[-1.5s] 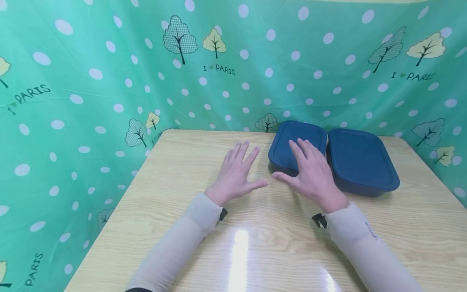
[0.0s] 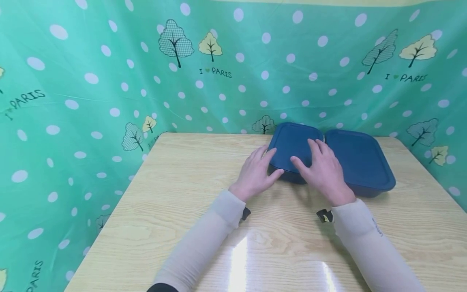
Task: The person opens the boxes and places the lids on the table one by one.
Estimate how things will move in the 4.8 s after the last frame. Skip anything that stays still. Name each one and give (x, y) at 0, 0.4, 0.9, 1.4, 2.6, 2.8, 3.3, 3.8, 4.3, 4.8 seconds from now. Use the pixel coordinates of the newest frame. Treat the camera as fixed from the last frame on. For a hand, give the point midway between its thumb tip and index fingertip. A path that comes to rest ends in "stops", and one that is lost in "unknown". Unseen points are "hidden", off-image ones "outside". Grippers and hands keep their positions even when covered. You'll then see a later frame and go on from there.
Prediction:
left hand: (277, 159) (278, 158) (275, 156) (274, 158) (272, 157) (272, 157) (271, 158) (270, 158) stops

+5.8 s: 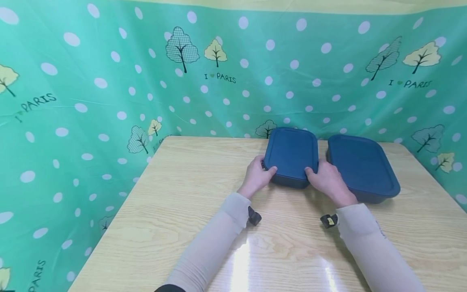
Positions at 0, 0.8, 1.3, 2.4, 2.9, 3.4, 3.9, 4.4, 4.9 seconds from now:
smaller dark blue box: (290, 178) (289, 178) (287, 178) (279, 177) (276, 177) (273, 176) (271, 176) (270, 176) (268, 176)
smaller dark blue lid: (292, 152) (290, 152) (287, 153) (279, 152) (276, 152) (273, 151) (271, 151) (270, 151) (267, 151)
left hand: (269, 161) (267, 162) (265, 163) (257, 163) (254, 163) (251, 163) (249, 162) (247, 162) (245, 163)
right hand: (312, 164) (311, 163) (309, 163) (301, 161) (297, 160) (294, 160) (292, 160) (290, 160) unknown

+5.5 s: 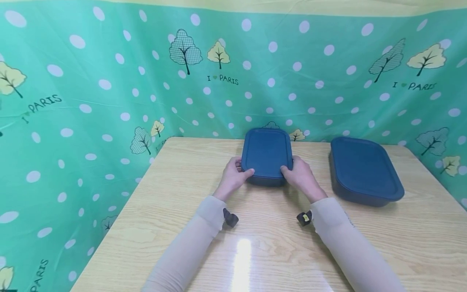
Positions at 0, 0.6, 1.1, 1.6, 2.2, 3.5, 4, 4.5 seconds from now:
smaller dark blue box: (267, 178) (265, 177) (262, 176) (260, 176) (258, 176) (255, 176) stops
smaller dark blue lid: (267, 152) (265, 152) (262, 151) (260, 151) (258, 151) (255, 151) stops
right hand: (287, 161) (285, 161) (282, 160) (280, 160) (277, 160) (273, 159) (273, 160) unknown

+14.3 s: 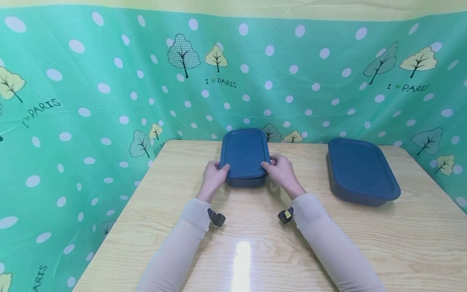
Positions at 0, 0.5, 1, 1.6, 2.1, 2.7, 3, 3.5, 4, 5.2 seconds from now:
left hand: (220, 164) (221, 163) (227, 163) (237, 168) (243, 173) (245, 175) stops

